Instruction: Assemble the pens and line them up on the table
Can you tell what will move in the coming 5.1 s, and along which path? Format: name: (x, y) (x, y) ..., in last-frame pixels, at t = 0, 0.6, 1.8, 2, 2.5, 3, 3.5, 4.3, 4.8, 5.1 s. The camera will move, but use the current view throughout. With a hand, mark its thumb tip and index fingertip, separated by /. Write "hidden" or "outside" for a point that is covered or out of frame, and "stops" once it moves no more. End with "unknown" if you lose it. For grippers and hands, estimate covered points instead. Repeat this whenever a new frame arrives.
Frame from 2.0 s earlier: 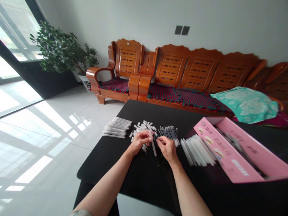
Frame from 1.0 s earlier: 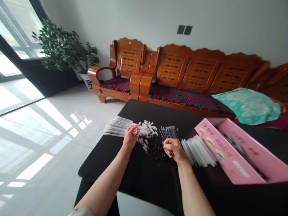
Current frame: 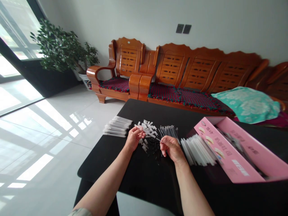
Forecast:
translucent white pen barrel: (161, 142) (157, 147) (172, 137) (169, 136) (166, 137) stops
left hand: (143, 129)/(142, 129) (153, 137)/(153, 137) (154, 137)/(155, 137) (152, 135)/(152, 135) (152, 136)/(151, 136) (153, 137)/(152, 137) (154, 137)/(152, 137) (154, 136)/(152, 137) (155, 137)/(152, 138) (153, 135)/(151, 141)
right hand: (164, 140)/(163, 144) (156, 144)/(156, 148) (173, 136)/(172, 135) (167, 136)/(167, 135) (162, 137)/(161, 135) stops

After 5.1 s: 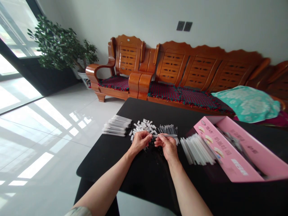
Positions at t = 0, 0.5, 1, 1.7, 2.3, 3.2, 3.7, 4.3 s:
white pen cap: hidden hidden hidden hidden hidden (143, 132) (145, 133) (151, 136)
left hand: (153, 135)/(150, 140) (153, 135)/(151, 140) (153, 135)/(151, 139) (155, 137)/(152, 138) (155, 139)/(152, 140) (144, 133)/(146, 130) (147, 133)/(148, 132) (151, 136)/(151, 135)
right hand: (161, 135)/(159, 135) (161, 135)/(159, 135) (161, 136)/(159, 135) (161, 135)/(160, 136) (162, 135)/(161, 138) (164, 135)/(165, 126) (165, 136)/(161, 132) (172, 133)/(169, 133)

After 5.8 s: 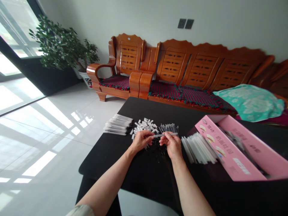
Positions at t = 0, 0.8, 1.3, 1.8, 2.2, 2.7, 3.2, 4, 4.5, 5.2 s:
translucent white pen barrel: (166, 135) (166, 135) (155, 128) (115, 121) (120, 122) (120, 122) (120, 122) hidden hidden hidden
translucent white pen barrel: hidden hidden hidden hidden hidden hidden (187, 153) (175, 137) (172, 136) (167, 135)
white pen cap: (156, 136) (157, 137) (146, 128) hidden hidden hidden hidden hidden hidden hidden
left hand: (155, 137)/(155, 136) (155, 138)/(155, 140) (145, 128)/(146, 127) (107, 116)/(108, 117) (108, 118)/(109, 118) (118, 118)/(119, 118) (145, 130)/(146, 131) (152, 143)/(152, 141) (152, 139)/(153, 137) (153, 137)/(153, 136)
right hand: (166, 133)/(164, 133) (166, 133)/(165, 135) (170, 132)/(166, 130) (171, 132)/(168, 130) (170, 132)/(167, 130) (182, 134)/(182, 135) (182, 144)/(186, 146) (179, 133)/(177, 134) (177, 133)/(175, 134) (173, 134)/(172, 134)

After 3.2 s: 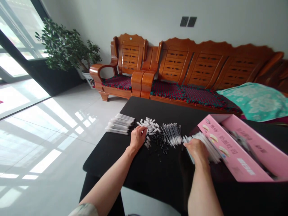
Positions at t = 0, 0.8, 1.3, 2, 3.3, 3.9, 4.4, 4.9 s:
translucent white pen barrel: (190, 153) (177, 137) (175, 135) (169, 134) (185, 133) (183, 133) stops
left hand: (147, 129)/(148, 130) (154, 142)/(154, 140) (154, 138)/(155, 136) (155, 136)/(155, 135) (158, 140)/(159, 141) (164, 130)/(162, 132) (166, 130)/(162, 128) (166, 129)/(162, 128)
right hand: (185, 144)/(189, 146) (181, 133)/(179, 133) (179, 133)/(178, 133) (175, 134)/(174, 133) (191, 135)/(189, 133) (189, 135)/(187, 133) stops

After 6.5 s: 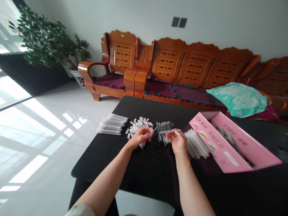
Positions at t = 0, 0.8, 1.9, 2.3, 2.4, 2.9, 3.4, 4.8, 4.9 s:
translucent white pen barrel: (170, 131) (168, 134) (169, 132) (165, 134) (165, 134) (174, 131) (174, 131) (164, 133) (164, 133)
thin ink refill: (150, 133) (155, 138) (157, 133) hidden hidden hidden hidden hidden hidden
small black pen tip: hidden hidden hidden hidden hidden hidden (153, 149) (153, 135) (153, 135)
left hand: (154, 134)/(152, 134) (155, 140)/(155, 138) (149, 132)/(157, 130) (157, 137)/(158, 132) (158, 138)/(158, 132) (150, 134)/(150, 135) (152, 151)/(154, 149) (154, 136)/(152, 135) (154, 136)/(151, 135)
right hand: (175, 131)/(174, 130) (174, 132)/(173, 131) (175, 131)/(174, 131) (170, 132)/(169, 131) (168, 132)/(167, 132) (178, 131)/(176, 131) (178, 131)/(176, 131) (170, 132)/(169, 131) (170, 132)/(169, 131)

